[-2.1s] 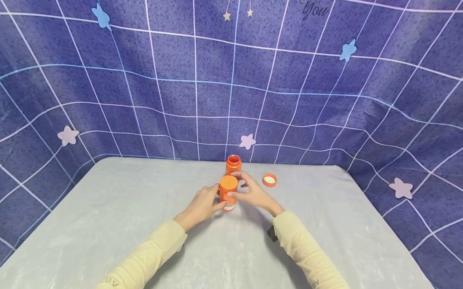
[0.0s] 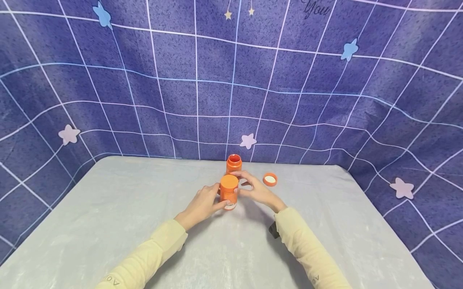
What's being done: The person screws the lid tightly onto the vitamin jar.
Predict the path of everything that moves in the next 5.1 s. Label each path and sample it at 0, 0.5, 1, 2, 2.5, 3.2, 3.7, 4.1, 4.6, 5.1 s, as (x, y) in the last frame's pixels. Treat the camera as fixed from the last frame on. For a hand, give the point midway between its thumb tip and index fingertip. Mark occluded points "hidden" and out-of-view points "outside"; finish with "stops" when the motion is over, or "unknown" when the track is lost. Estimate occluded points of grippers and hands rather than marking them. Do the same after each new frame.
orange vitamin jar with white label: (229, 197) (228, 196) (229, 197) (229, 197) (229, 197) (229, 198) (230, 197) (228, 195) (219, 192) (202, 188)
orange screw lid: (229, 182) (229, 182) (229, 182) (229, 182) (229, 182) (229, 183) (230, 182) (227, 181) (218, 178) (201, 174)
left hand: (223, 196) (222, 196) (222, 197) (222, 197) (221, 197) (222, 197) (221, 196) (219, 195) (210, 193) (194, 190)
right hand: (228, 183) (227, 185) (227, 185) (226, 184) (227, 184) (227, 184) (228, 185) (235, 183) (249, 176) (260, 175)

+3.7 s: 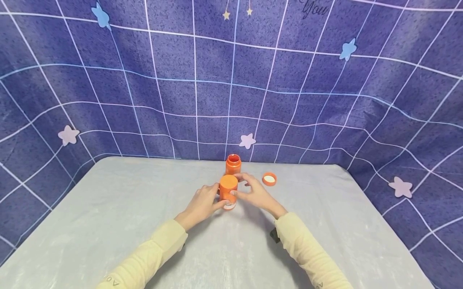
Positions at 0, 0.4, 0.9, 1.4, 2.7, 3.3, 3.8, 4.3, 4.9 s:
orange vitamin jar with white label: (229, 197) (227, 195) (217, 192) (201, 188) (186, 186) stops
orange screw lid: (229, 182) (226, 181) (217, 178) (200, 174) (183, 172) stops
left hand: (221, 196) (219, 195) (210, 193) (193, 190) (177, 187) (178, 178) (181, 172) (190, 166) (208, 167)
right hand: (227, 185) (234, 182) (248, 176) (260, 175) (263, 179) (265, 180) (266, 182) (263, 180) (260, 182)

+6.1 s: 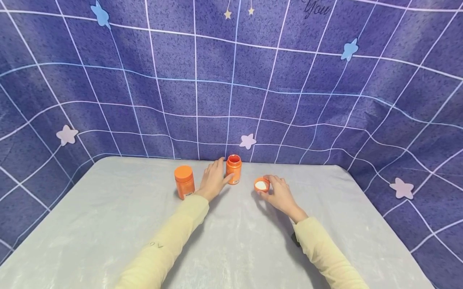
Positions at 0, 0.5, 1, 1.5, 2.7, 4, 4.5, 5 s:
orange vitamin jar: (234, 171) (234, 171) (234, 171) (233, 173) (235, 185) (235, 194) stops
orange screw lid with white liner: (262, 185) (261, 186) (260, 184) (258, 181) (256, 179) (252, 181) stops
left hand: (224, 166) (227, 165) (227, 166) (226, 168) (228, 178) (228, 189) (228, 189) (227, 192)
right hand: (256, 185) (256, 185) (256, 184) (253, 181) (251, 179) (248, 181) stops

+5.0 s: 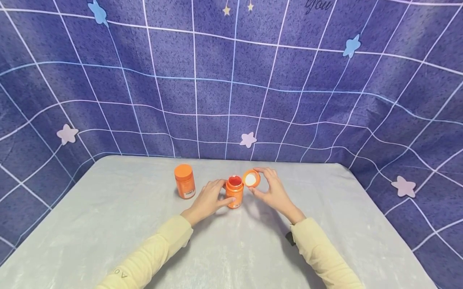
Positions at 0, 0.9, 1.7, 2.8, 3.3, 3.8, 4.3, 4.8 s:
orange screw lid with white liner: (251, 179) (250, 176) (243, 175) (237, 178) stops
right hand: (247, 179) (245, 176) (241, 175) (235, 181) stops

